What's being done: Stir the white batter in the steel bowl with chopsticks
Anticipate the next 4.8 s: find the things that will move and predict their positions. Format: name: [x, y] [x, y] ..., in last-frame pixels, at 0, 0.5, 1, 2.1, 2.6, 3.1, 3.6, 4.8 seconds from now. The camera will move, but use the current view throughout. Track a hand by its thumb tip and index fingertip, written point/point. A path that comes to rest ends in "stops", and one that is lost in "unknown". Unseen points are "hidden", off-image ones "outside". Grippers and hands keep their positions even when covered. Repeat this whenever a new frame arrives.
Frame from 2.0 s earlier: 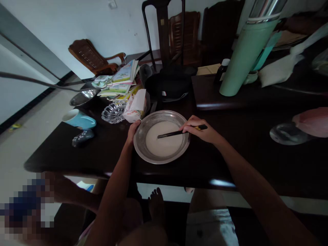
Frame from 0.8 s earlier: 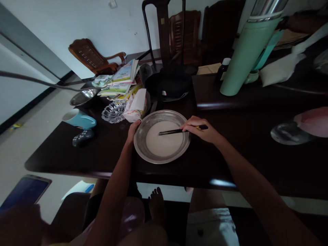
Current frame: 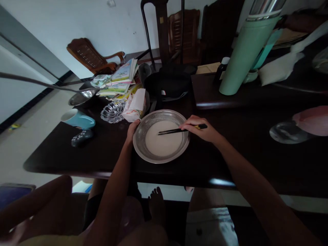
black chopsticks: [182, 130] [192, 125] [193, 130] [190, 126] [191, 130] [183, 133] [187, 127] [189, 127]
right hand: [185, 126]/[183, 131] [192, 117]/[187, 125] [194, 116]/[188, 125] [190, 120]/[186, 127] [190, 120]/[186, 129] [187, 124]/[184, 131] [189, 122]/[186, 128] [189, 122]/[186, 128]

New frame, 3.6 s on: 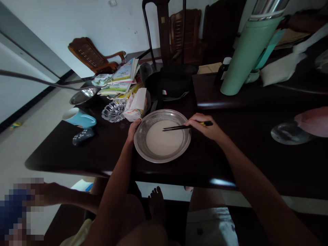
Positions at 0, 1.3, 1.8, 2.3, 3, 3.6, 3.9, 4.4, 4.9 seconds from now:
black chopsticks: [188, 126] [189, 126] [192, 127] [189, 133] [187, 128] [194, 133] [193, 128] [196, 128] [193, 127]
right hand: [189, 121]/[186, 127] [190, 121]/[187, 127] [193, 117]/[189, 126] [194, 119]/[188, 127] [191, 122]/[187, 128] [197, 117]/[192, 125] [196, 116]/[192, 124] [200, 113]/[195, 122] [194, 110]/[192, 118]

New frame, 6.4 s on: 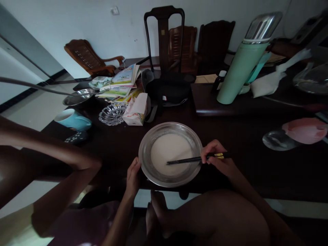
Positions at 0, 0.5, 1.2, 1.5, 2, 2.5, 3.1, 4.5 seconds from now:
black chopsticks: [198, 159] [198, 155] [195, 161] [204, 161] [196, 166] [196, 160] [202, 156] [196, 156]
right hand: [211, 156]/[209, 153] [211, 152]/[208, 159] [206, 157]/[202, 163] [215, 153]/[209, 162] [209, 163]/[203, 168] [205, 160]/[202, 167] [209, 148]/[204, 159] [204, 153]/[201, 162]

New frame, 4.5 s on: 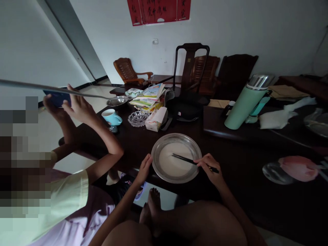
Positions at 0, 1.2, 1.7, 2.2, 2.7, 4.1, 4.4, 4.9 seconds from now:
black chopsticks: [195, 163] [199, 162] [204, 166] [200, 163] [196, 160] [200, 166] [201, 164] [196, 165]
right hand: [201, 162]/[198, 169] [207, 161]/[202, 168] [214, 160]/[207, 169] [209, 154]/[204, 164] [205, 159]/[201, 166] [208, 159]/[205, 168] [208, 159]/[204, 168] [205, 160]/[202, 168]

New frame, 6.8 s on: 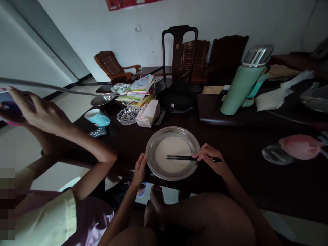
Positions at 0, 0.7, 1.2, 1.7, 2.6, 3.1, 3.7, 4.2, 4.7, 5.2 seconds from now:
black chopsticks: [194, 159] [196, 160] [194, 155] [204, 155] [198, 159] [196, 154] [201, 159] [194, 157] [202, 156] [196, 159]
right hand: [203, 154]/[200, 161] [204, 154]/[201, 162] [201, 154]/[199, 160] [211, 148]/[206, 158] [206, 153]/[202, 162] [201, 155]/[198, 160] [209, 151]/[205, 162] [200, 155]/[198, 161] [209, 150]/[204, 160] [204, 154]/[200, 162]

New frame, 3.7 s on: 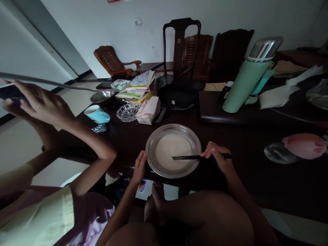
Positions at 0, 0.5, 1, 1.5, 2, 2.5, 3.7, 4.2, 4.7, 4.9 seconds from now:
black chopsticks: [201, 157] [194, 154] [203, 154] [196, 157] [197, 152] [206, 154] [205, 152] [194, 154] [201, 151] [196, 157]
right hand: [210, 148]/[205, 160] [201, 153]/[199, 159] [210, 148]/[205, 158] [204, 151]/[201, 160] [204, 150]/[201, 157] [213, 147]/[208, 157] [212, 141]/[207, 154] [203, 150]/[200, 157] [209, 146]/[204, 154] [204, 151]/[201, 159]

